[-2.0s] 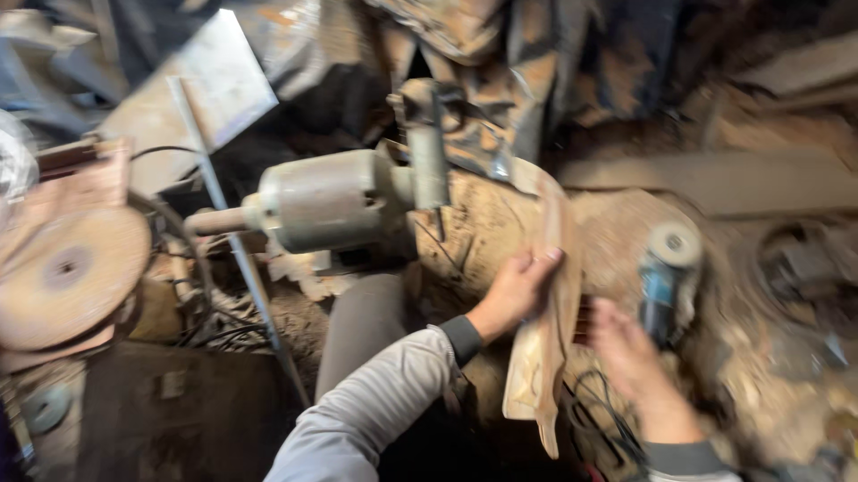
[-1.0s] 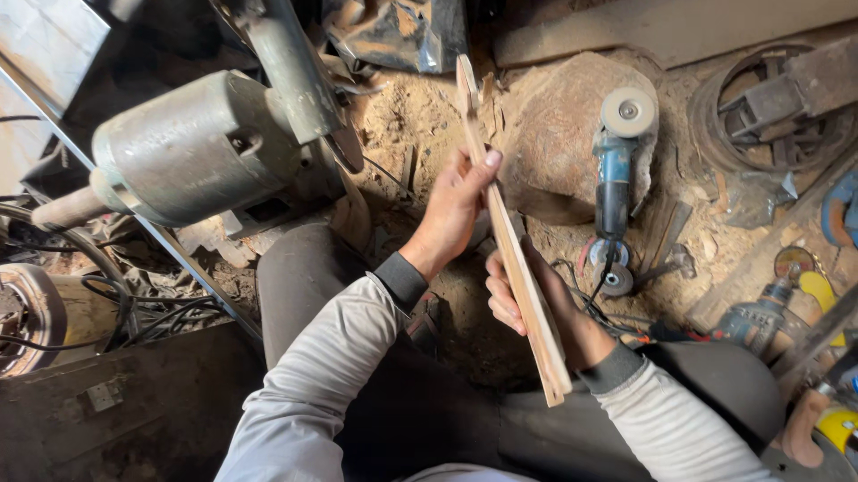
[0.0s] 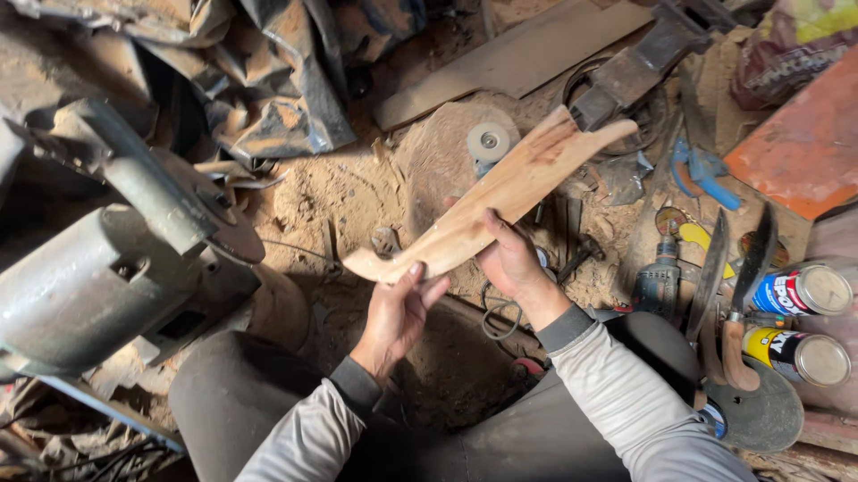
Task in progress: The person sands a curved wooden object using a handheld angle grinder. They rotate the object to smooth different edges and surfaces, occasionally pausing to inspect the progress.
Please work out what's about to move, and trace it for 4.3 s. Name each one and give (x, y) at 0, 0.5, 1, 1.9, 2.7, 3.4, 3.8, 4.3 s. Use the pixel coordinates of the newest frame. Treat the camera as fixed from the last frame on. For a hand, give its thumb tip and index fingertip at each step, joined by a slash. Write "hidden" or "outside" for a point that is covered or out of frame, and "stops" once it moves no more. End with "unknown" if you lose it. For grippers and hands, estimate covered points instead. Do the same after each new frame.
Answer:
curved wooden knife sheath: (493, 204) (489, 228) (437, 282) (407, 235) (381, 258) (381, 199) (394, 201) (393, 211)
blue and grey angle grinder: (491, 150) (491, 150) (491, 150) (494, 174) (486, 185) (544, 172) (558, 177) (546, 195)
left hand: (415, 263)/(427, 252) (436, 253)/(436, 250) (445, 261)/(456, 232) (420, 245)/(421, 200) (391, 247)/(393, 228) (429, 208)/(436, 200) (420, 192)/(427, 186) (401, 200)/(364, 200)
right hand: (492, 211)/(465, 189) (491, 249)/(456, 245) (445, 312)/(418, 296) (477, 204)/(492, 199) (465, 201)/(504, 181) (548, 195)/(541, 177) (602, 181)/(560, 175) (582, 191)/(546, 180)

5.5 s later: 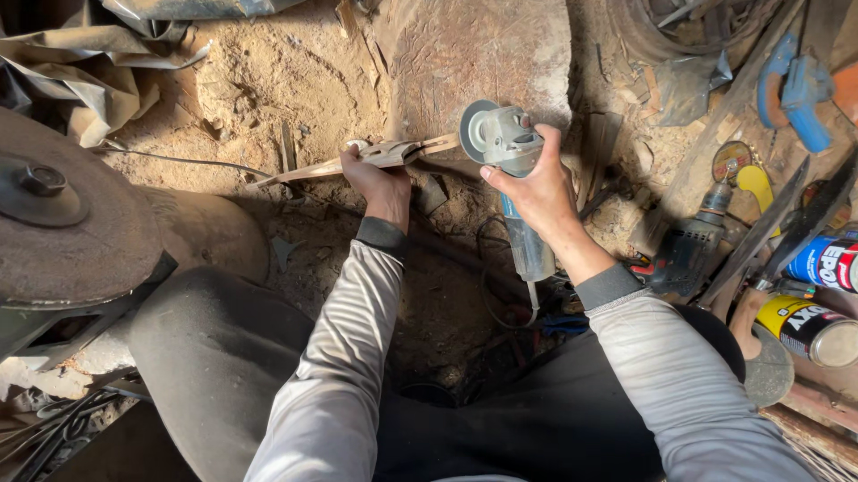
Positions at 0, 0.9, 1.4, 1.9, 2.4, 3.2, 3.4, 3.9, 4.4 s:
curved wooden knife sheath: (359, 161) (358, 170) (352, 168) (355, 167) (355, 167) (351, 169) (345, 169) (331, 172) (337, 176)
blue and grey angle grinder: (516, 187) (510, 183) (510, 180) (515, 180) (515, 183) (509, 181) (502, 169) stops
left hand: (350, 140)/(365, 135) (351, 151)/(366, 142) (350, 147)/(365, 136) (351, 149)/(366, 138) (350, 148)/(364, 138) (349, 148)/(362, 138) (347, 150)/(361, 144) (348, 148)/(362, 153) (352, 153)/(367, 154)
right hand: (485, 171)/(534, 128) (477, 169)/(528, 121) (476, 168)/(528, 116) (478, 168)/(530, 115) (479, 168)/(532, 121) (473, 168)/(524, 119) stops

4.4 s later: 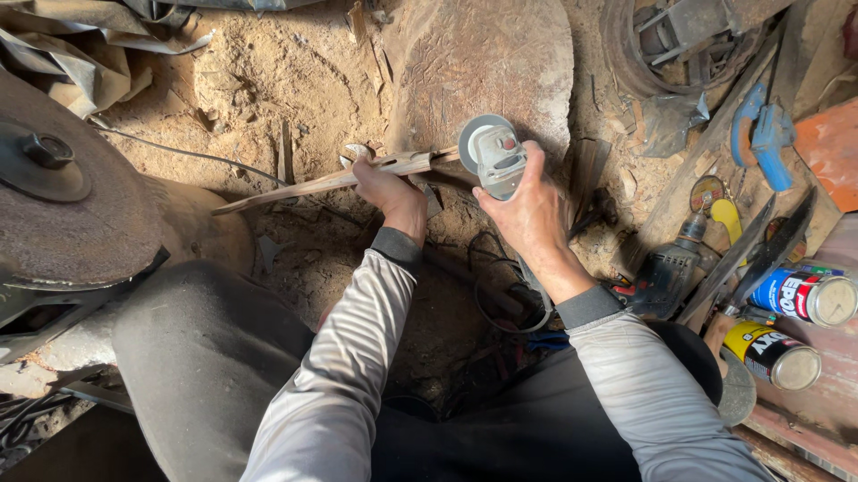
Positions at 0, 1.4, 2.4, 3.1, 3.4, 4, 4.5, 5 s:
curved wooden knife sheath: (342, 178) (339, 182) (363, 181) stops
blue and grey angle grinder: (507, 185) (499, 189) (521, 192) (518, 198) (522, 199) (525, 195) (523, 197) (503, 183)
right hand: (480, 190)/(531, 140) (475, 203)/(523, 148) (487, 187)/(542, 136) (485, 185)/(538, 138) (488, 178)/(539, 137) (488, 180)/(541, 138) (490, 175)/(542, 139) (477, 192)/(527, 136)

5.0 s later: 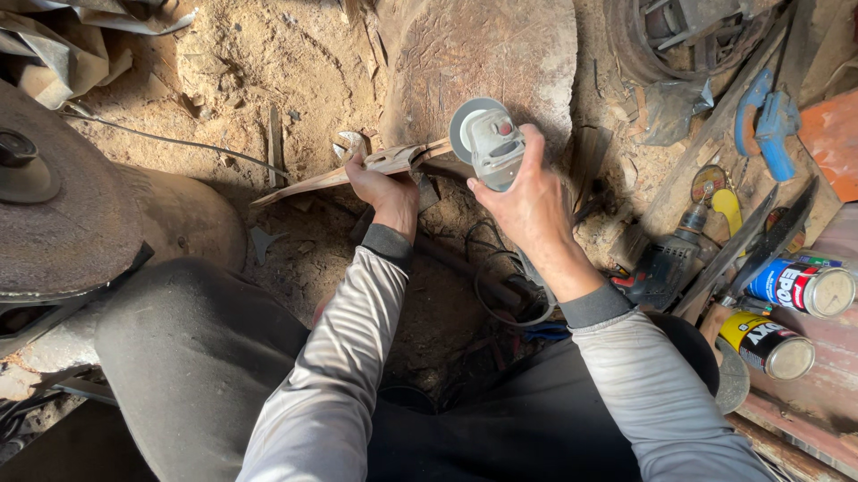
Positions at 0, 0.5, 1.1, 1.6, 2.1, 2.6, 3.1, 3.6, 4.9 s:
curved wooden knife sheath: (354, 171) (353, 171) (352, 171) (356, 169) (352, 172) (352, 173) (345, 173) (332, 173) (334, 179)
blue and grey angle grinder: (503, 174) (493, 173) (507, 176) (522, 185) (501, 175) (503, 172) (507, 169) (484, 175) (479, 174)
left hand: (352, 150)/(370, 136) (351, 150)/(368, 141) (351, 149)/(367, 140) (351, 150)/(368, 138) (351, 150)/(367, 137) (350, 150)/(366, 139) (347, 152)/(361, 147) (348, 150)/(367, 152) (358, 157)/(371, 159)
right hand: (475, 183)/(528, 125) (472, 194)/(521, 129) (480, 183)/(532, 125) (487, 174)/(543, 128) (476, 188)/(528, 129) (477, 188)/(528, 126) (481, 186)/(535, 124) (466, 196)/(510, 133) (459, 195)/(507, 133)

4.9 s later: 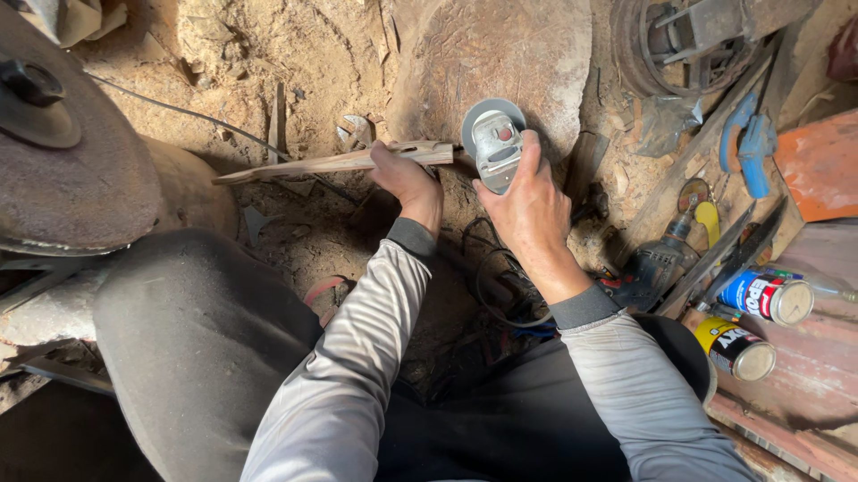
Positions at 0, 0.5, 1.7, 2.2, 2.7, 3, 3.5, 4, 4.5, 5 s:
curved wooden knife sheath: (346, 161) (342, 159) (341, 160) (340, 160) (340, 158) (339, 158) (342, 159) (361, 163) (369, 164) (373, 163)
blue and grey angle grinder: (500, 166) (499, 178) (498, 181) (497, 180) (504, 179) (497, 182) (514, 182) (543, 199) stops
right hand: (478, 186)/(533, 128) (476, 196)/(529, 140) (476, 201)/(529, 144) (475, 198)/(528, 143) (481, 196)/(535, 141) (476, 202)/(529, 146) (489, 196)/(547, 147) (509, 182)/(570, 143) (510, 182)/(569, 143) (512, 175)/(564, 143)

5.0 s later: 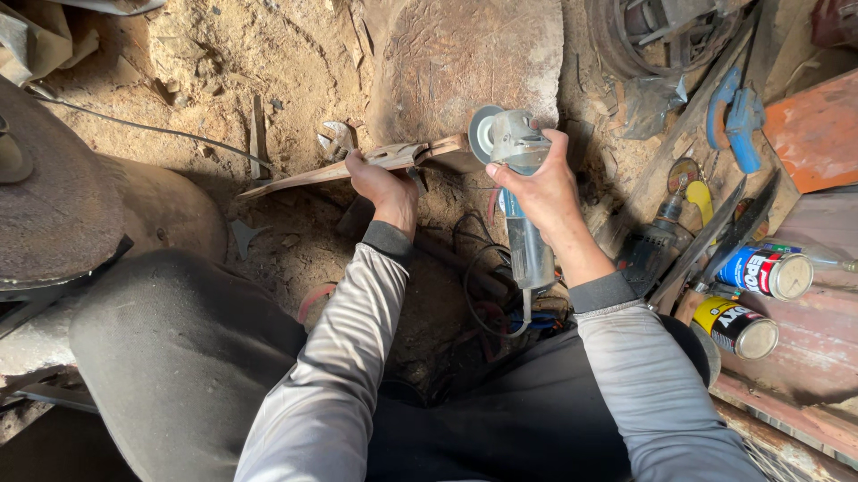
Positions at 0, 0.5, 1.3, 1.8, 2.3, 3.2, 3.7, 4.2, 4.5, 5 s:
curved wooden knife sheath: (351, 167) (351, 168) (353, 170) (325, 144) (323, 189) outside outside outside outside outside
blue and grey angle grinder: (520, 193) (513, 190) (528, 189) (618, 275) (772, 323) (571, 308) (389, 419) (321, 447) stops
left hand: (352, 148)/(368, 140) (353, 150)/(369, 141) (357, 151)/(377, 137) (386, 181)/(409, 130) (433, 259)/(448, 215) outside outside/(143, 462) outside/(171, 446) outside/(176, 440) outside/(184, 432)
right hand: (487, 169)/(537, 133) (480, 170)/(532, 131) (496, 167)/(551, 127) (582, 262)/(687, 214) (780, 325)/outside (536, 314)/(641, 272) (361, 439)/(432, 396) (319, 474)/(349, 404) (318, 467)/(341, 406) (317, 463)/(339, 407)

